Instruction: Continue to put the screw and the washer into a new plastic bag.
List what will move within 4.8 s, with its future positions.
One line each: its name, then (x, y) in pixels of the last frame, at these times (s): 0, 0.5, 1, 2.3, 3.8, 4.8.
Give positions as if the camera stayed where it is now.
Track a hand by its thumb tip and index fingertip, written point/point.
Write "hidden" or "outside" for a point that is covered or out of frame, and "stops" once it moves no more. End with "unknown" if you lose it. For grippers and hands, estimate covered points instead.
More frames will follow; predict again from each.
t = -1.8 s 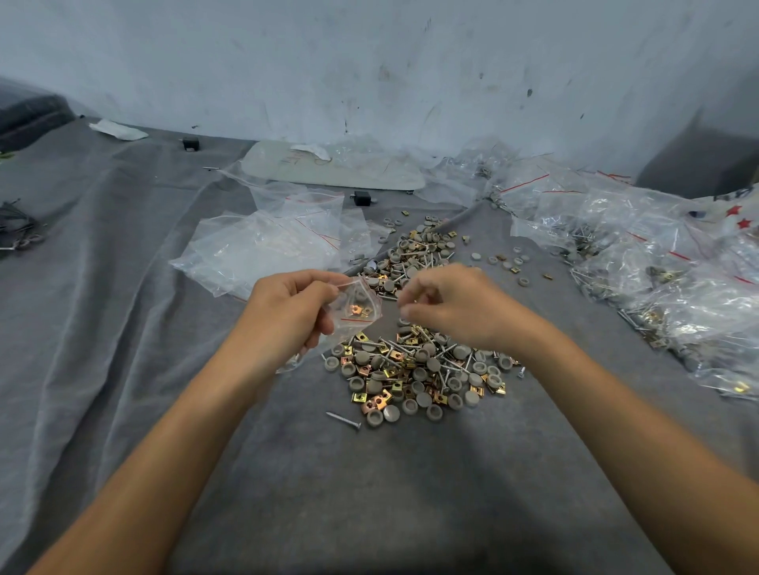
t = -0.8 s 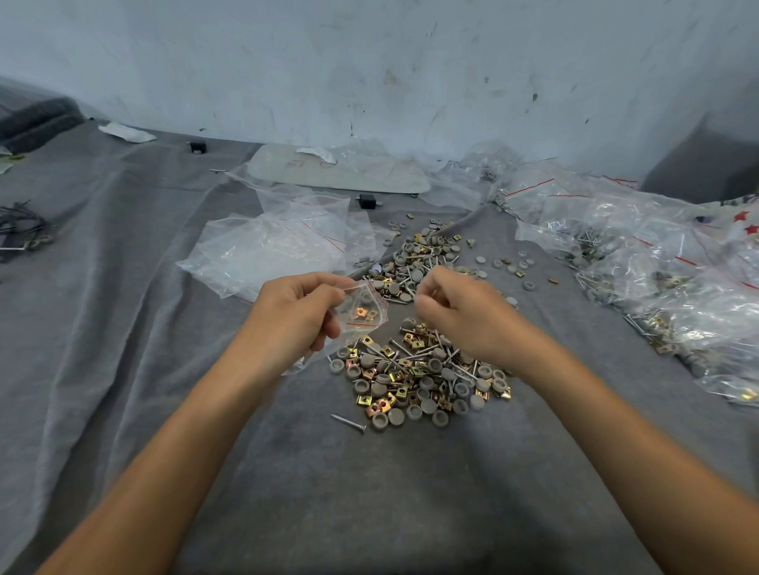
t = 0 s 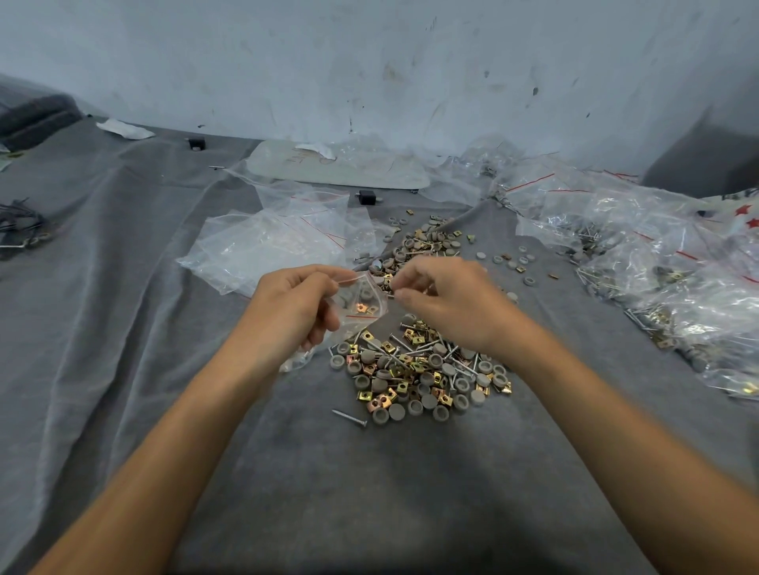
clear zip bag with red seal: (353, 311) (349, 308) (350, 308) (352, 310) (317, 306) (315, 304)
left hand: (327, 283)/(359, 277) (321, 282)/(354, 276) (321, 282)/(355, 275) (324, 283)/(357, 278) (289, 263)/(323, 258) (288, 263)/(321, 257)
right hand: (395, 291)/(391, 291) (395, 331)/(404, 335) (393, 334)/(410, 341) (394, 321)/(393, 319) (379, 259)/(371, 252) (374, 318)/(364, 313)

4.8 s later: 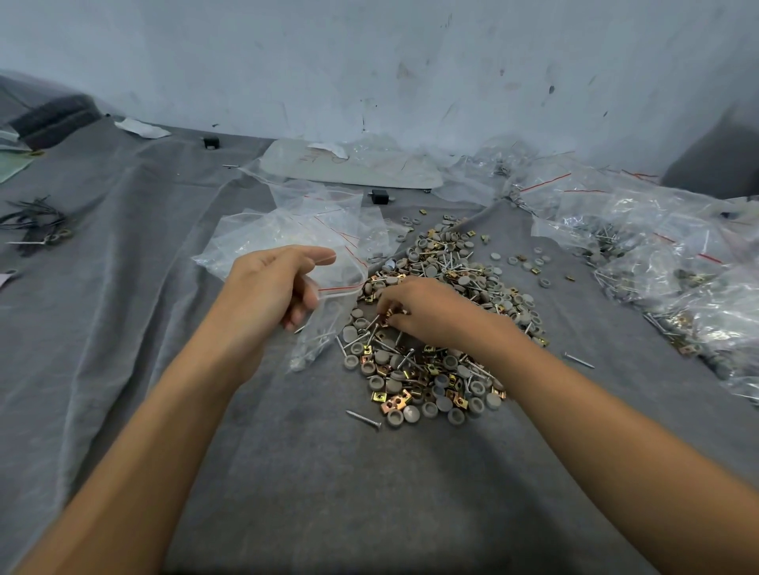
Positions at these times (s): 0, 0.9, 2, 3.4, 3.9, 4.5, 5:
left hand: (304, 262)/(337, 256) (308, 265)/(342, 259) (313, 267)/(347, 260) (317, 267)/(349, 264) stops
right hand: (388, 319)/(377, 313) (398, 323)/(398, 312) (409, 269)/(405, 266) (420, 322)/(409, 319) (413, 322)/(415, 322) (417, 283)/(411, 289) (382, 233)/(370, 235)

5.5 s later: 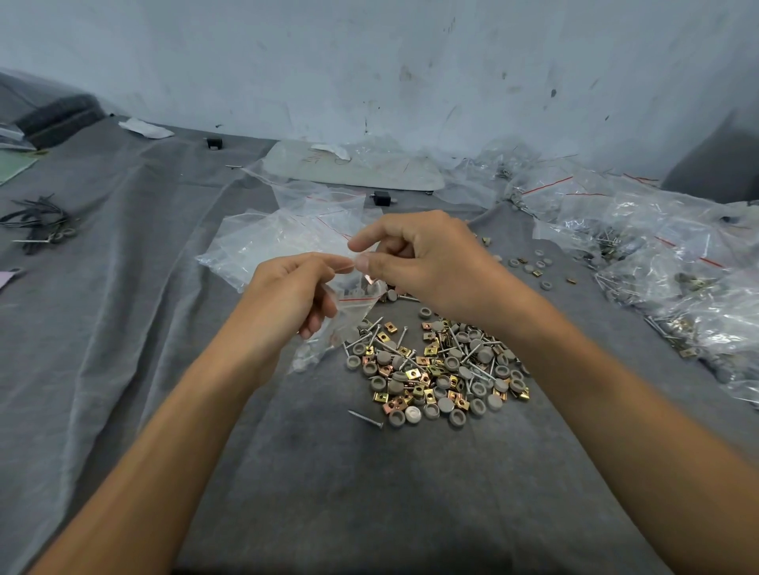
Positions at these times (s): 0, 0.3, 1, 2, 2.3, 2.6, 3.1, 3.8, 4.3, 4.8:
clear zip bag with red seal: (346, 313) (346, 314) (347, 310) (347, 310) (348, 309) (347, 310) (346, 311) (332, 300) (354, 291) (361, 303)
left hand: (327, 270)/(359, 262) (325, 271)/(358, 264) (323, 271)/(355, 265) (320, 271)/(354, 266) (324, 273)/(356, 267) (323, 271)/(357, 267) (324, 271)/(357, 264) (303, 207)/(331, 237) (330, 234)/(336, 243) (349, 249)/(354, 258)
right hand: (360, 258)/(352, 250) (353, 254)/(353, 256) (380, 327)/(385, 326) (390, 322)/(392, 323) (395, 260)/(398, 262) (372, 220)/(376, 219) (362, 213)/(358, 206) (345, 271)/(362, 273) (359, 242)/(391, 241) (355, 253)/(363, 259)

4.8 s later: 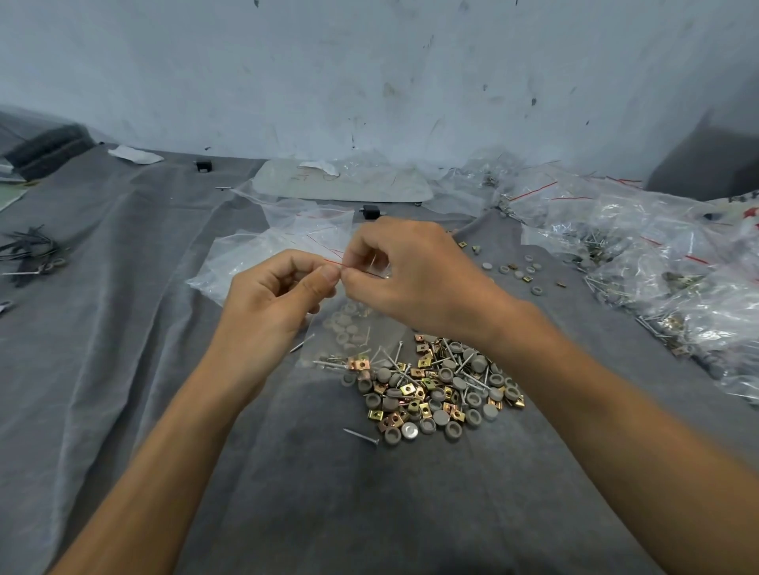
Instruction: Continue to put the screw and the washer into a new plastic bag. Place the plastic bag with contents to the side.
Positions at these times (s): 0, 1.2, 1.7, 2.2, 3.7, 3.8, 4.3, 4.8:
clear zip bag with red seal: (350, 320) (367, 313) (506, 290) (668, 301) stops
clear zip bag with red seal: hidden hidden hidden hidden (432, 344) (428, 346) (416, 317) (442, 309)
right hand: (340, 272)/(349, 278) (423, 275)/(430, 284) (590, 257)/(588, 270) (722, 299)/(741, 293) (466, 322)/(458, 336) (463, 331)/(460, 334) (444, 344)/(434, 340) (439, 329)/(450, 318)

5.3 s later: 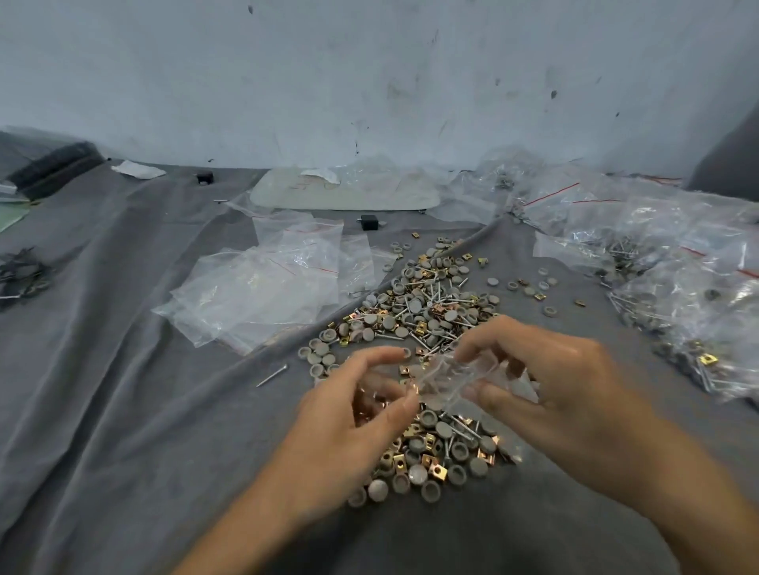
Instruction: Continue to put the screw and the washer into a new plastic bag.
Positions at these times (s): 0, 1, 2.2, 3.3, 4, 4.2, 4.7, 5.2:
clear zip bag with red seal: (463, 382) (461, 400) (476, 391) (512, 372) (517, 374) (503, 379) (482, 393) (465, 403)
round grey cap washer: hidden (387, 488) (387, 488) hidden hidden hidden hidden (417, 382)
left hand: (418, 404)/(414, 357) (398, 412)/(406, 386) (400, 425)/(400, 419) (409, 408)/(419, 400) (420, 452)/(417, 434) (400, 431)/(401, 417) (372, 431)/(377, 422) (415, 389)/(416, 378)
right hand: (463, 393)/(456, 369) (448, 411)/(450, 369) (472, 399)/(470, 361) (542, 355)/(535, 324) (559, 340)/(542, 320) (518, 360)/(517, 330) (472, 387)/(481, 352) (452, 406)/(452, 369)

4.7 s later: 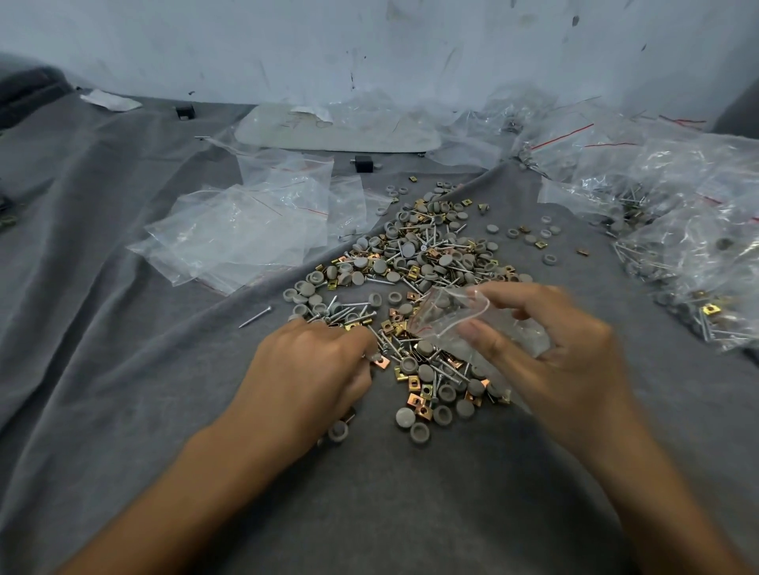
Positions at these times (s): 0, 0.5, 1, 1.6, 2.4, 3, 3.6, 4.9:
clear zip bag with red seal: (472, 332) (454, 341) (463, 332) (466, 332) (449, 352) (457, 345) (455, 346) (452, 348)
left hand: (357, 372)/(362, 363) (401, 326)/(402, 315) (404, 336)/(403, 328) (427, 406)/(429, 402) (406, 335)/(401, 316) (358, 446)/(367, 404) (364, 362)/(363, 359) (328, 369)/(327, 365)
right hand: (462, 324)/(474, 289) (439, 344)/(442, 307) (467, 324)/(469, 288) (468, 322)/(472, 287) (439, 350)/(439, 309) (456, 332)/(458, 295) stops

